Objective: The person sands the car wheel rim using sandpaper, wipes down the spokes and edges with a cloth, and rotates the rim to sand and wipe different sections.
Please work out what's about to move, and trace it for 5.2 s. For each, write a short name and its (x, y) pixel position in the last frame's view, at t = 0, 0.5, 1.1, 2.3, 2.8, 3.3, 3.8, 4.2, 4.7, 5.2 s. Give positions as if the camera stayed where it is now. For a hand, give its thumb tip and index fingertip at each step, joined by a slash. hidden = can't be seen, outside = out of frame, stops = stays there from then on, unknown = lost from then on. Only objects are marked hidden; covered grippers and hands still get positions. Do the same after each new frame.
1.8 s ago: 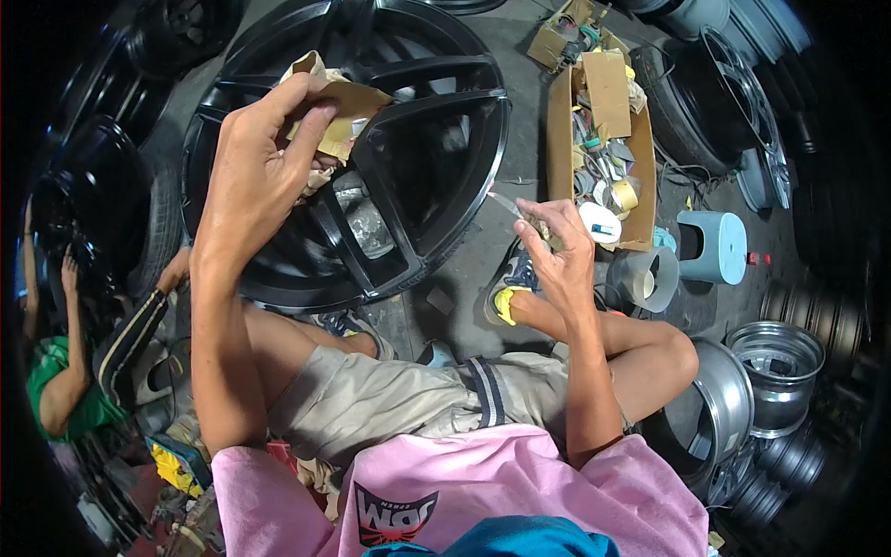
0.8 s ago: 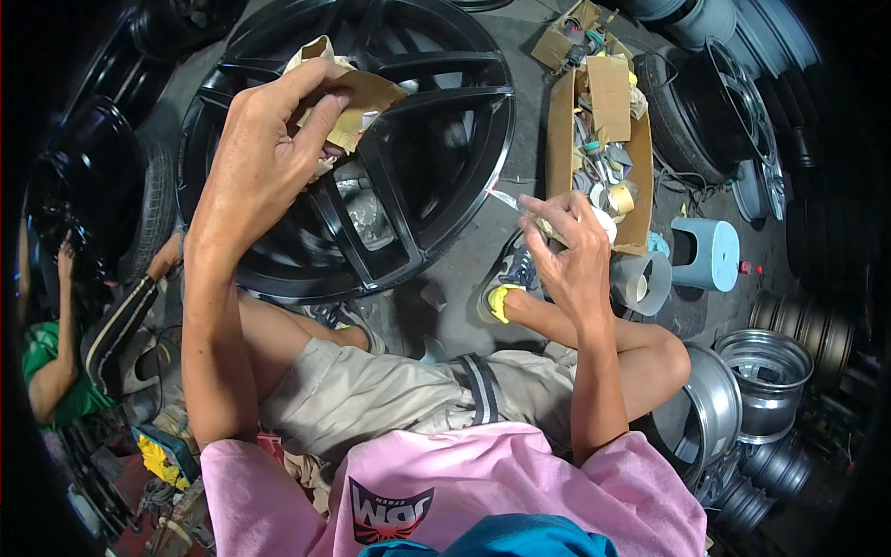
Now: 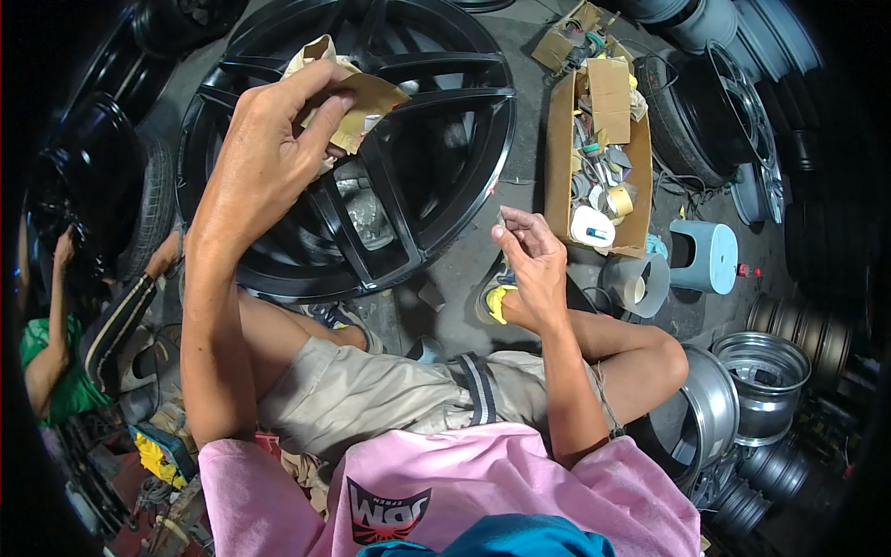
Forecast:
small brown cardboard piece: (365, 107) (366, 110) (363, 110) (370, 119) stops
crumpled beige cloth: (317, 67) (317, 67) (315, 65) (351, 72) stops
small knife: (504, 223) (521, 204) (528, 197) (494, 213) (495, 209) (492, 212) (500, 206) stops
left hand: (348, 100)/(349, 84) (347, 103)/(353, 88) (345, 101)/(347, 87) (355, 106)/(353, 103) (357, 105)/(357, 101) (358, 107)/(358, 102) (359, 110)/(359, 102) (357, 109)/(358, 105) stops
right hand: (495, 233)/(500, 213) (522, 217)/(527, 195) (535, 213)/(535, 189) (504, 217)/(492, 212) (509, 213)/(497, 210) (500, 213)/(487, 212) (507, 206)/(498, 204) stops

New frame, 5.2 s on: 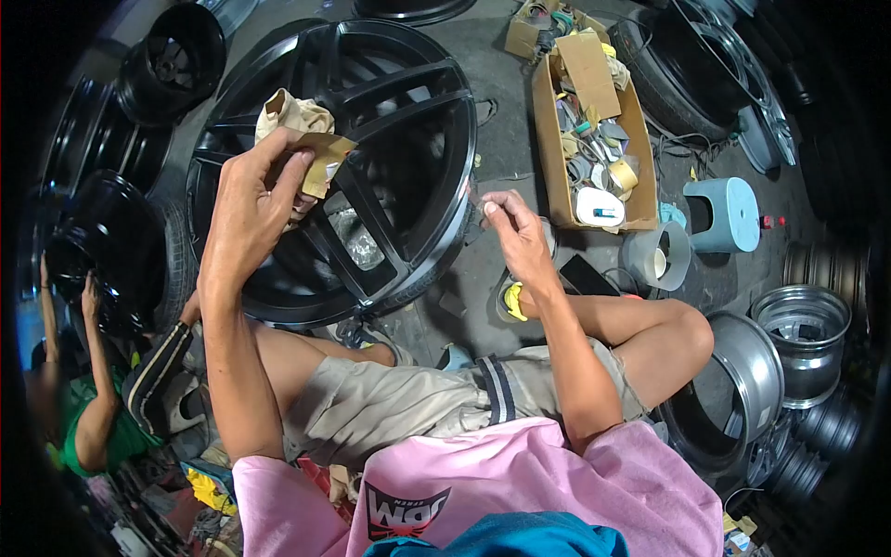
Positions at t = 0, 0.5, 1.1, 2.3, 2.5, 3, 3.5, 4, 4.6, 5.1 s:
crumpled beige cloth: (294, 123) (289, 124) (285, 125) (272, 131) (271, 131) (271, 130) (270, 133) (270, 131) (276, 128) (296, 126)
small knife: (482, 207) (477, 219) (480, 211) (496, 214) (496, 196) (498, 193) (492, 204) (499, 186) (498, 211) (482, 209)
right hand: (489, 206)/(482, 205) (485, 218)/(481, 216) (486, 206)/(478, 205) (485, 220)/(488, 203) (493, 208)/(496, 188) (507, 206)/(503, 184) (502, 221)/(498, 196) (509, 202)/(504, 178) (505, 222)/(502, 200) (476, 214)/(477, 202)

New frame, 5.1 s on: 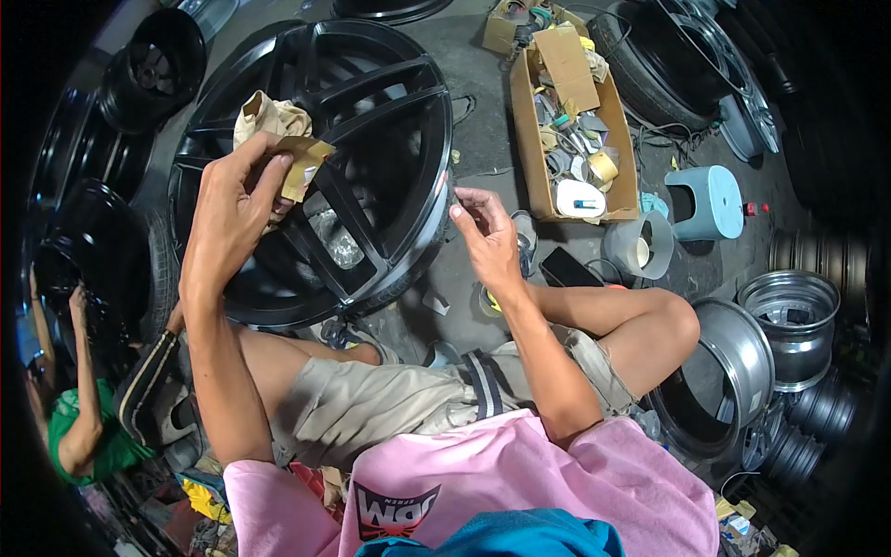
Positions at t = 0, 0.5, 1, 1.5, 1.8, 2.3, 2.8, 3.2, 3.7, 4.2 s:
small brown cardboard piece: (305, 164) (302, 164) (303, 163) (296, 157) (294, 155) (296, 156) (295, 155) (293, 150) (284, 144) (211, 149)
crumpled beige cloth: (271, 127) (270, 125) (270, 126) (265, 122) (266, 121) (266, 121) (267, 119) (268, 118) (287, 184) (269, 176)
small knife: (459, 203) (462, 202) (480, 191) (457, 191) (464, 183) (463, 184) (459, 194) (462, 191) (453, 220) (425, 305)
left hand: (287, 157)/(287, 151) (284, 158)/(284, 154) (283, 159)/(284, 150) (269, 158)/(270, 148) (270, 156)/(269, 146) (275, 156)/(273, 146) (268, 151)/(268, 142) (267, 151)/(263, 140) (254, 151)/(256, 138) (170, 187)/(185, 172)
right hand: (454, 209)/(455, 196) (456, 208)/(460, 193) (479, 193)/(475, 185) (459, 195)/(455, 197) (469, 187)/(466, 190) (466, 186)/(466, 191) (462, 198)/(458, 200) (463, 193)/(459, 196) (456, 226)/(454, 229) (429, 304)/(434, 297)

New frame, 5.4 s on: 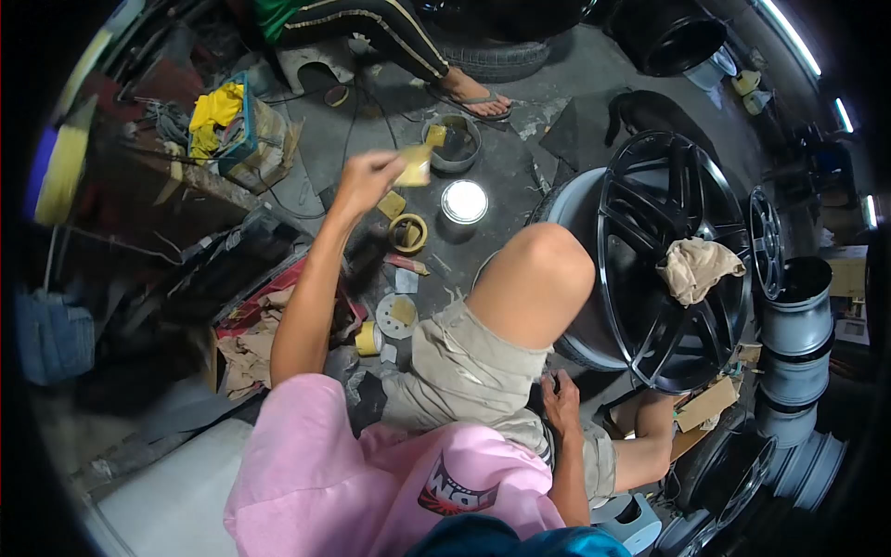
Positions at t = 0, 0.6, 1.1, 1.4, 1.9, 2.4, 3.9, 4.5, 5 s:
small brown cardboard piece: (414, 164) (392, 203) (392, 203) (392, 203) hidden hidden hidden hidden hidden
small knife: (554, 382) hidden hidden hidden (537, 393) hidden hidden hidden (679, 443)
tan rag: (258, 345) (258, 345) (279, 341) (274, 331) (253, 332) hidden hidden (287, 296) hidden
left hand: (403, 165)/(405, 164) (374, 228)/(372, 230) (311, 293)/(300, 305) (292, 317)/(285, 309) (312, 310)/(305, 305) (333, 307)/(325, 304) (346, 282)/(338, 277) (367, 295)/(359, 294) (377, 297)/(368, 297)
right hand: (546, 376)/(551, 377) (540, 385)/(543, 375) (542, 384)/(545, 375) (544, 380)/(547, 370) (535, 397)/(539, 393) (655, 477)/(654, 467) (494, 469)/(500, 469) (505, 487)/(506, 484) (680, 445)/(681, 440)

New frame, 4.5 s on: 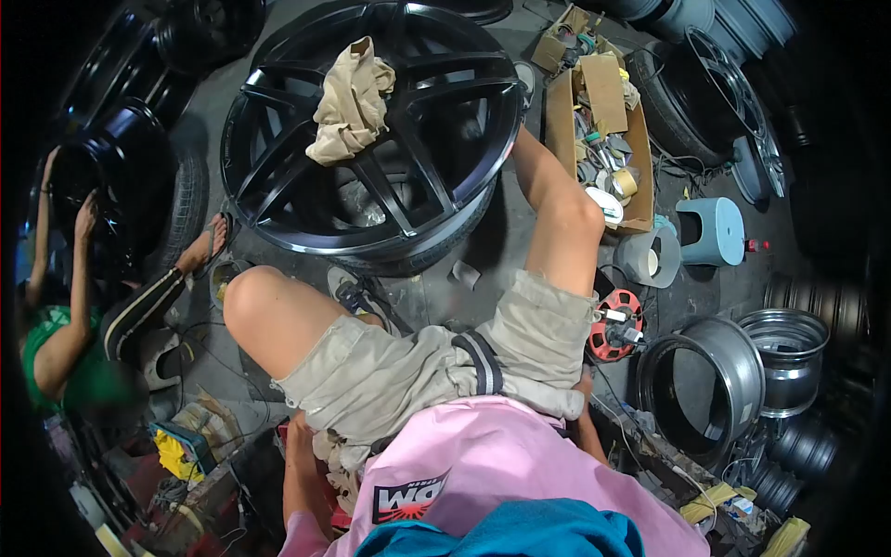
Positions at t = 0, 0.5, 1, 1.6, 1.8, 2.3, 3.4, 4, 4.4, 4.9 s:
small knife: hidden (573, 183) (522, 157) (522, 153) (523, 154) (523, 155) (508, 164) (495, 194) (472, 237) (314, 457)
tan rag: (331, 453) hidden hidden hidden hidden hidden hidden hidden (350, 486) (232, 481)
left hand: (325, 408)/(325, 411) (326, 403)/(326, 407) (327, 385)/(325, 391) (324, 386)/(323, 392) (324, 384)/(322, 391) (320, 377)/(319, 383) (326, 381)/(326, 389) (333, 393)/(334, 400) (301, 418)/(306, 422) (186, 500)/(218, 499)
right hand: (570, 361)/(569, 356) (574, 185)/(572, 177) (526, 161)/(523, 163) (527, 160)/(530, 162) (529, 159)/(534, 159) (529, 162)/(533, 161) (510, 169)/(509, 172) (498, 196)/(490, 201) (475, 240)/(469, 249) (323, 466)/(319, 455)

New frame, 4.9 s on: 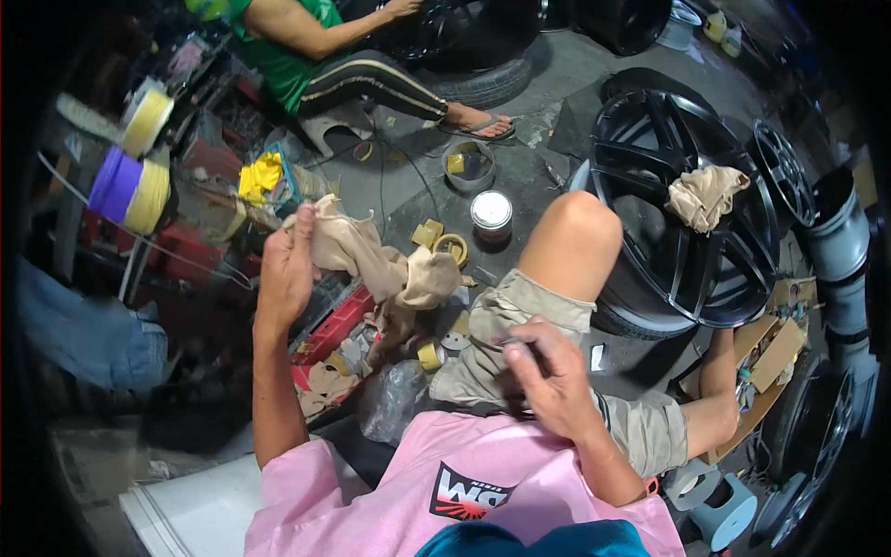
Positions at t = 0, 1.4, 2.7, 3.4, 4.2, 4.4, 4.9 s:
small knife: (507, 338) (446, 362) (521, 364) (524, 337) (453, 294) (475, 329) (481, 356)
tan rag: (373, 258) (372, 326) stops
light beige rag: hidden (338, 375) (519, 315) (354, 305) (337, 302) stops
left hand: (307, 206)/(323, 247) (334, 393)/(328, 391) (517, 380)/(499, 352) (284, 260)/(269, 278) (350, 265)/(339, 263) (348, 268)/(338, 265) (288, 225)/(286, 237)
right hand: (507, 352)/(509, 342) (447, 379)/(447, 365) (521, 385)/(515, 382) (554, 374)/(538, 347) (453, 321)/(455, 281) (475, 343)/(474, 314) (486, 368)/(482, 354)

